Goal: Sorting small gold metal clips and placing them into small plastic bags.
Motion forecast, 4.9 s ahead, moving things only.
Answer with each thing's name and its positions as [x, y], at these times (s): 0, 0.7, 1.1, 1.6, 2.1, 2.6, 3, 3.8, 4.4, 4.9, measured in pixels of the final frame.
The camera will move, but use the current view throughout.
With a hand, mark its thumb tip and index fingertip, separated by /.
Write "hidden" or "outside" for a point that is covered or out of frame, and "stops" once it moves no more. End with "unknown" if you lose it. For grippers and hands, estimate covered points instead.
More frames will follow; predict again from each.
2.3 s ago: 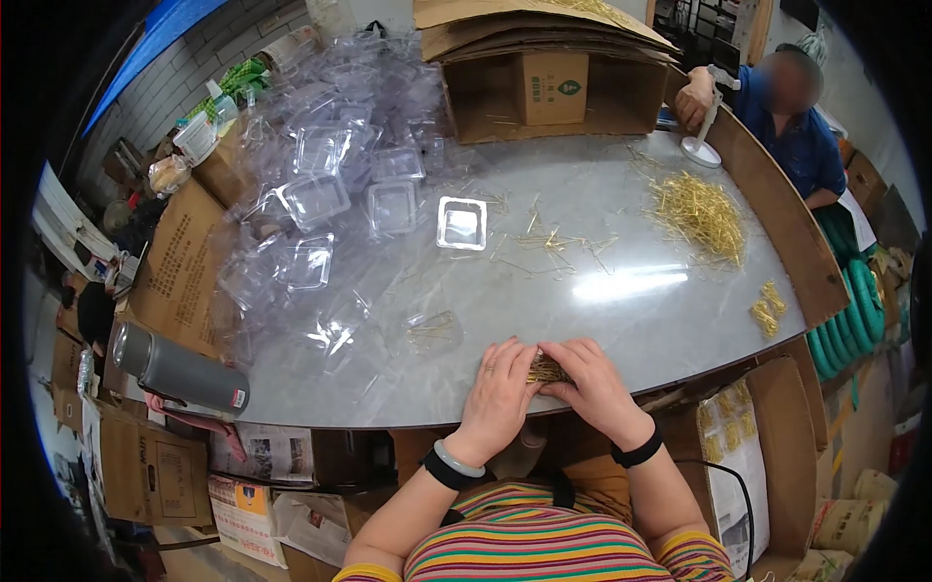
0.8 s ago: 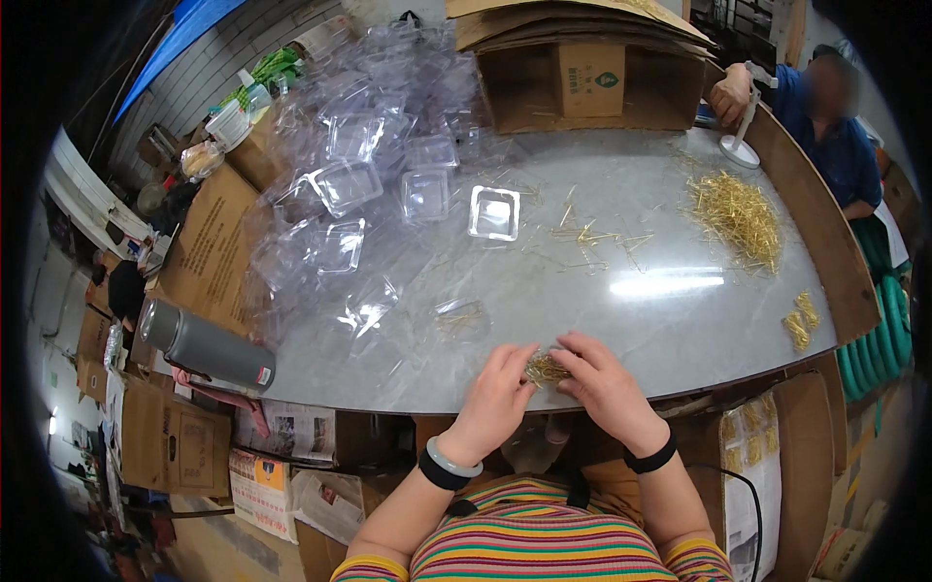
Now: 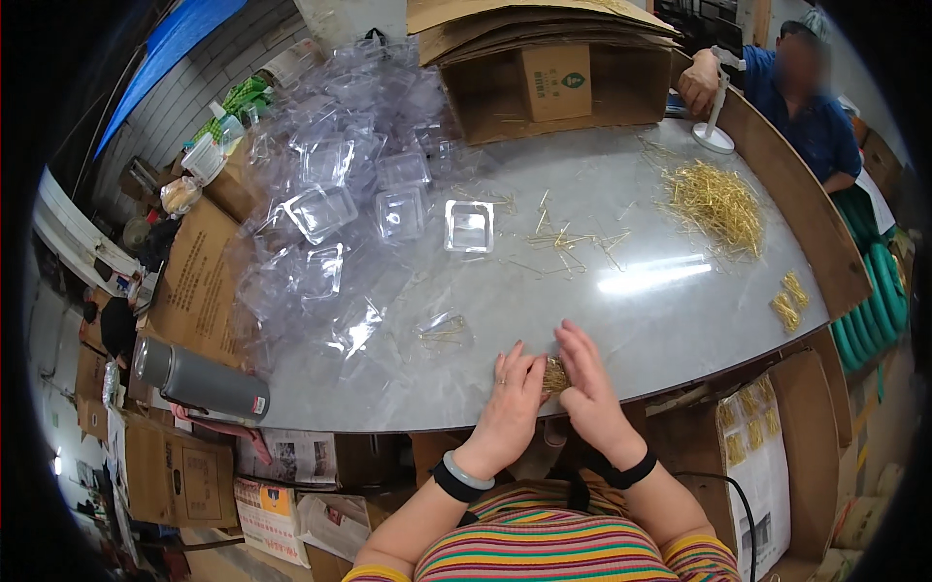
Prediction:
small bunch of gold clips: [553, 377] [531, 394] [534, 383] [531, 384] [531, 383] [525, 385] [511, 461] [526, 389] [546, 382] [540, 381]
clear plastic tray: [444, 333] [444, 333] [444, 333] [444, 333] [454, 343] [521, 449] [518, 457] [528, 391] [546, 382] [541, 384]
left hand: [541, 394]/[544, 357] [537, 407]/[527, 353] [535, 394]/[530, 355] [428, 368]/[423, 355] [434, 357]/[434, 365] [494, 460]/[492, 465] [504, 468]/[504, 472] [527, 409]/[512, 363] [534, 409]/[533, 364] [535, 407]/[533, 365]
right hand: [568, 390]/[558, 332] [548, 396]/[538, 367] [551, 385]/[540, 359] [562, 391]/[543, 364] [548, 395]/[541, 361] [549, 394]/[537, 368] [543, 466]/[524, 446] [543, 389]/[536, 363] [575, 372]/[573, 350] [559, 395]/[562, 376]

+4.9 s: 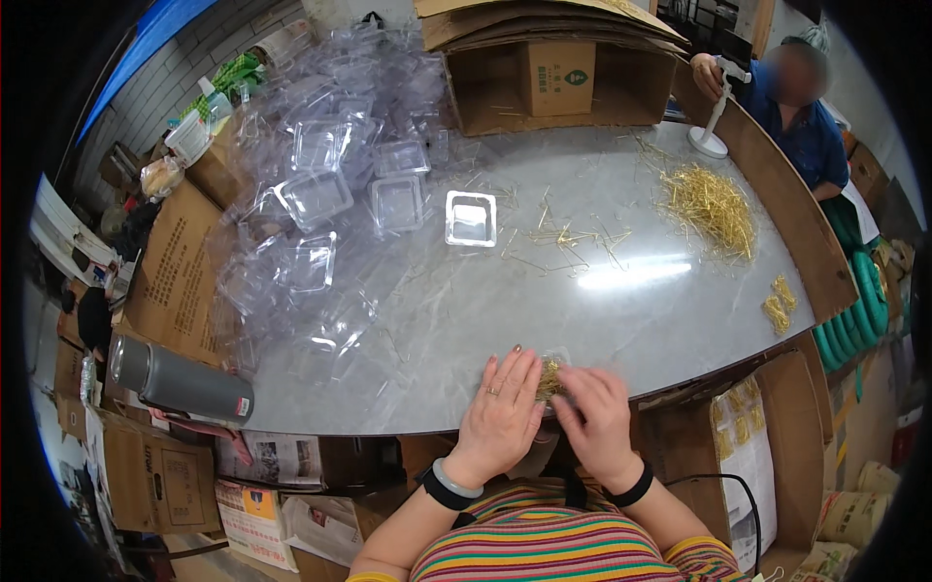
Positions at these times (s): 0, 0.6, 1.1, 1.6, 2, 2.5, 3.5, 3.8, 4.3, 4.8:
small bunch of gold clips: [548, 380] [534, 391] [545, 380] [461, 345] [458, 335] [466, 333] [444, 353] stops
clear plastic tray: [548, 383] [537, 388] [544, 379] [462, 349] [459, 344] [466, 340] [444, 355] stops
small bunch of gold clips: [565, 240] [565, 240] [565, 240] [541, 289] [546, 327] [546, 327] [567, 324] [558, 319] [554, 332] [560, 332]
left hand: [539, 405]/[537, 362] [537, 410]/[522, 352] [542, 415]/[536, 367] [480, 394]/[456, 350] [475, 400]/[453, 355] [474, 401]/[458, 358] [525, 404]/[520, 373] [546, 396]/[548, 363] [543, 392]/[522, 342] [555, 384]/[556, 342]
right hand: [565, 393]/[568, 374] [554, 393]/[561, 363] [590, 255]/[599, 218] [533, 293]/[522, 263] [581, 150]/[588, 130] [571, 249]/[568, 224] [611, 329]/[624, 285] [565, 376]/[582, 324] [582, 379]/[587, 341] [594, 341]/[564, 318]

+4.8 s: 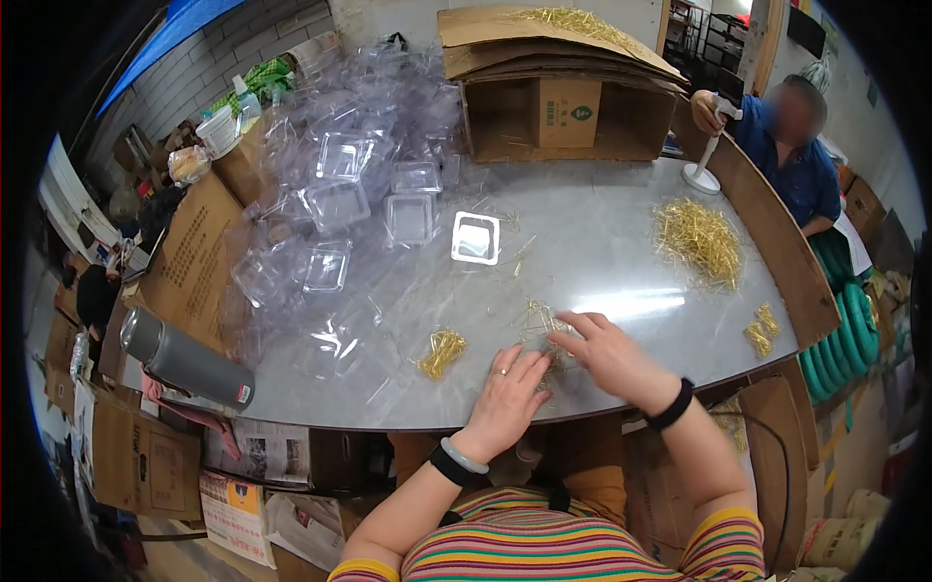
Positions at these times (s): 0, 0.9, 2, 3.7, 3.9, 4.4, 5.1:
small bunch of gold clips: [550, 346] [538, 359] [544, 368] [525, 382] [525, 382] [509, 397] [544, 379]
left hand: [543, 395]/[546, 356] [530, 396]/[518, 348] [539, 397]/[534, 355] [523, 401]/[522, 352] [526, 409]/[512, 343] [496, 418]/[488, 370] [523, 404]/[526, 357]
right hand: [582, 357]/[555, 333] [552, 333]/[529, 316] [511, 318]/[506, 312] [539, 397]/[537, 353] [541, 395]/[533, 348] [526, 412]/[519, 381] [562, 404]/[563, 360]

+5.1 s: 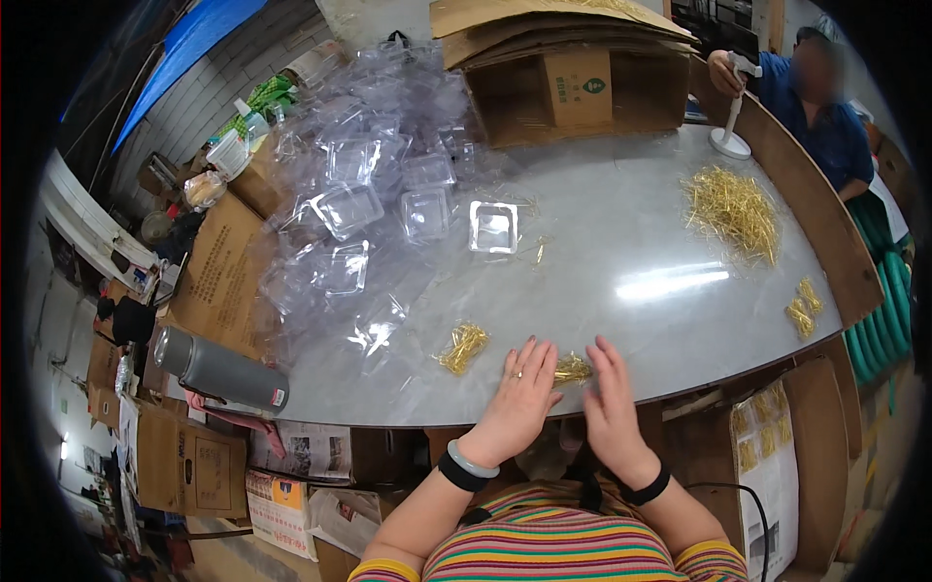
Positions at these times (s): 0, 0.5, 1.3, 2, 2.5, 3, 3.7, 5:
small bunch of gold clips: [571, 370] [548, 378] [534, 373] [525, 384] [504, 470] [512, 390] [532, 383] [556, 362]
clear plastic tray: [393, 384] [393, 384] [384, 385] [531, 451] [513, 471] [522, 383] [534, 383] [558, 361]
large tangled clump of gold clips: [732, 212] [732, 212] [732, 212] [732, 212] [732, 212] [732, 212] [732, 212] [591, 226]
left hand: [553, 395]/[553, 347] [540, 390]/[544, 350] [389, 383]/[386, 397] [508, 436]/[516, 439] [502, 436]/[522, 434] [535, 393]/[505, 352] [536, 411]/[509, 367] [560, 387]/[539, 343]
right hand: [591, 395]/[590, 349] [568, 387]/[551, 349] [570, 384]/[556, 356] [568, 394]/[544, 365] [544, 470]/[517, 455] [541, 393]/[538, 381] [656, 303]/[658, 257] [635, 234]/[634, 212]

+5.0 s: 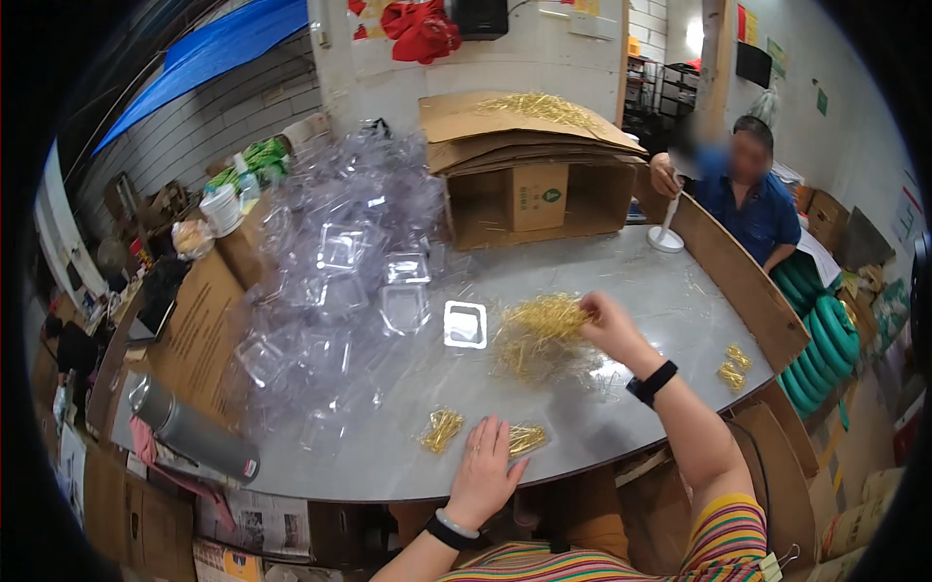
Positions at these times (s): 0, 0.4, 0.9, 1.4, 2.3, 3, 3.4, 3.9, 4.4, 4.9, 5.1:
large tangled clump of gold clips: [546, 323] [544, 335] [581, 265] [549, 305] [557, 228] [546, 253] [544, 224] [518, 259] [531, 239] [525, 217] [526, 208]
left hand: [524, 461]/[503, 425] [524, 458]/[504, 423] [530, 461]/[511, 426] [528, 465]/[511, 428] [527, 466]/[527, 434] [529, 463]/[529, 432] [532, 465]/[532, 435] [529, 463]/[528, 433] stops
right hand: [583, 328]/[582, 309] [566, 365]/[571, 316] [600, 245]/[597, 239] [568, 339]/[572, 304] [584, 225]/[582, 206] [574, 228]/[573, 226] [565, 194]/[566, 198] [538, 225]/[536, 225] [576, 225]/[552, 221] [575, 199]/[540, 197] [583, 196]/[546, 187]

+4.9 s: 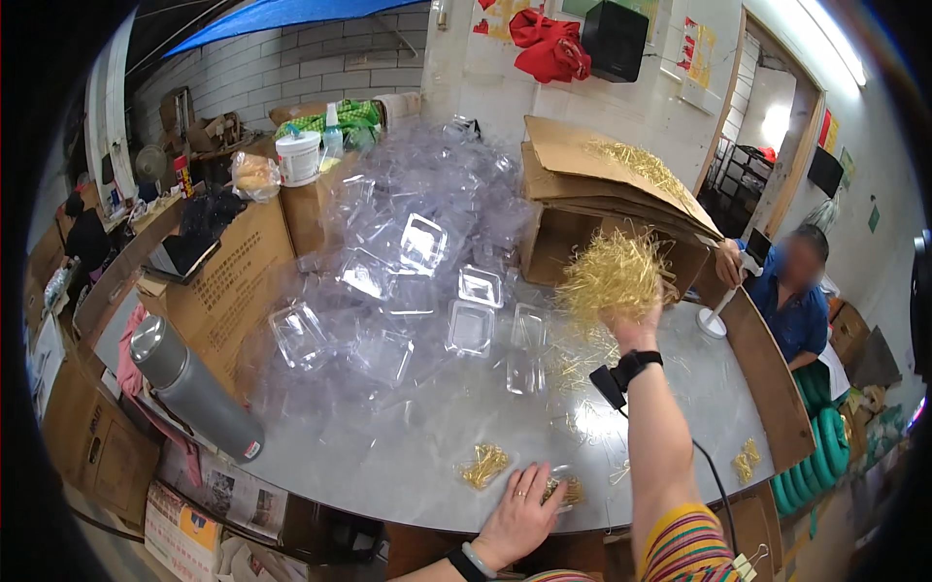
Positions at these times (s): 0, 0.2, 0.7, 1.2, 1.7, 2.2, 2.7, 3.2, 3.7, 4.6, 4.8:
large tangled clump of gold clips: [615, 276] [617, 268] [631, 266] [698, 308] [725, 331] [740, 341] [740, 347] [723, 306] [676, 280] [640, 274] [622, 277]
right hand: [665, 274]/[630, 260] [671, 273]/[638, 252] [672, 268]/[652, 256] [729, 310]/[713, 291] [755, 336]/[737, 317] [771, 335]/[753, 321] [742, 345]/[738, 336] [740, 313]/[733, 302] [691, 277]/[693, 270] [668, 273]/[651, 267] [647, 272]/[630, 267]

